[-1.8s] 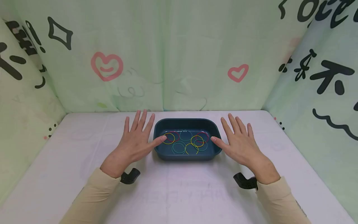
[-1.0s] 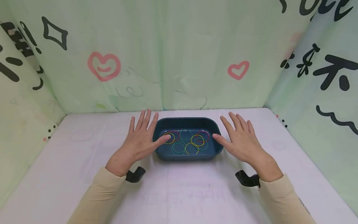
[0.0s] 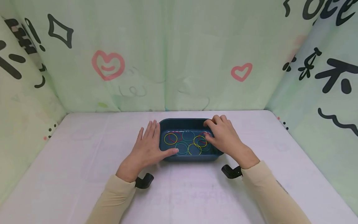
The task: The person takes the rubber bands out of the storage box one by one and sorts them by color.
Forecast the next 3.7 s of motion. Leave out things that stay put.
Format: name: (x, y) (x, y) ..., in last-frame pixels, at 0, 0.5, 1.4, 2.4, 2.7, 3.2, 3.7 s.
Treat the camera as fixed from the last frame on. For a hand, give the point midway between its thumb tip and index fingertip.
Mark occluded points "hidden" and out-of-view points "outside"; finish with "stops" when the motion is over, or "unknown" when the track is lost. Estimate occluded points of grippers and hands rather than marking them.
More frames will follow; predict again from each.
right hand: (210, 130) (206, 132) (203, 136) (201, 135) (203, 134) (205, 132) (207, 129)

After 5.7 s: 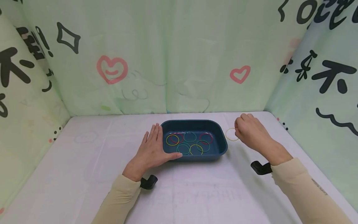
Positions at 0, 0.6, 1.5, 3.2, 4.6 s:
yellow rubber band: (232, 134) (234, 143) stops
right hand: (242, 128) (242, 137) (226, 131) (208, 139) (207, 138)

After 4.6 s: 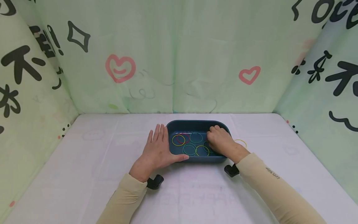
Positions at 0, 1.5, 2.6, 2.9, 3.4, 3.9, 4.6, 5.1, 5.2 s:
green rubber band: (209, 147) (213, 139) (226, 130) (232, 129) (243, 133) (254, 137) (258, 147) stops
right hand: (214, 139) (221, 132) (237, 123) (243, 124) (253, 128) (264, 134) (267, 143) (265, 139) (265, 138)

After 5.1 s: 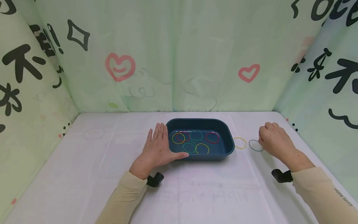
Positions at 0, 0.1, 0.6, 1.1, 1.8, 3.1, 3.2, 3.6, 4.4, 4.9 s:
right hand: (265, 137) (264, 136) (250, 131) (241, 129) (227, 131) (216, 139) (215, 139) (215, 140) (215, 137) (218, 135)

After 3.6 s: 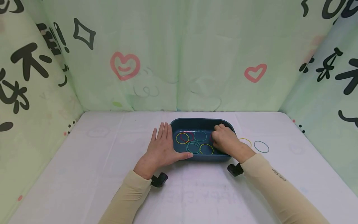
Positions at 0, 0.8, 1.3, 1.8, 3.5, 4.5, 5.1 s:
red rubber band: hidden (218, 138) (220, 136) (221, 134) (239, 129) (247, 145) (243, 155)
right hand: (220, 141) (220, 137) (223, 135) (224, 132) (248, 127) (255, 144) (249, 156)

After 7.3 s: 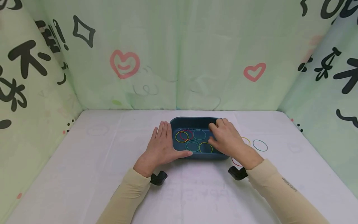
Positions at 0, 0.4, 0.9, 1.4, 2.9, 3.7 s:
yellow rubber band: (206, 148) (206, 148) (206, 148) (206, 148) (209, 146) (214, 141)
right hand: (216, 134) (213, 136) (212, 138) (213, 143) (219, 139) (222, 134)

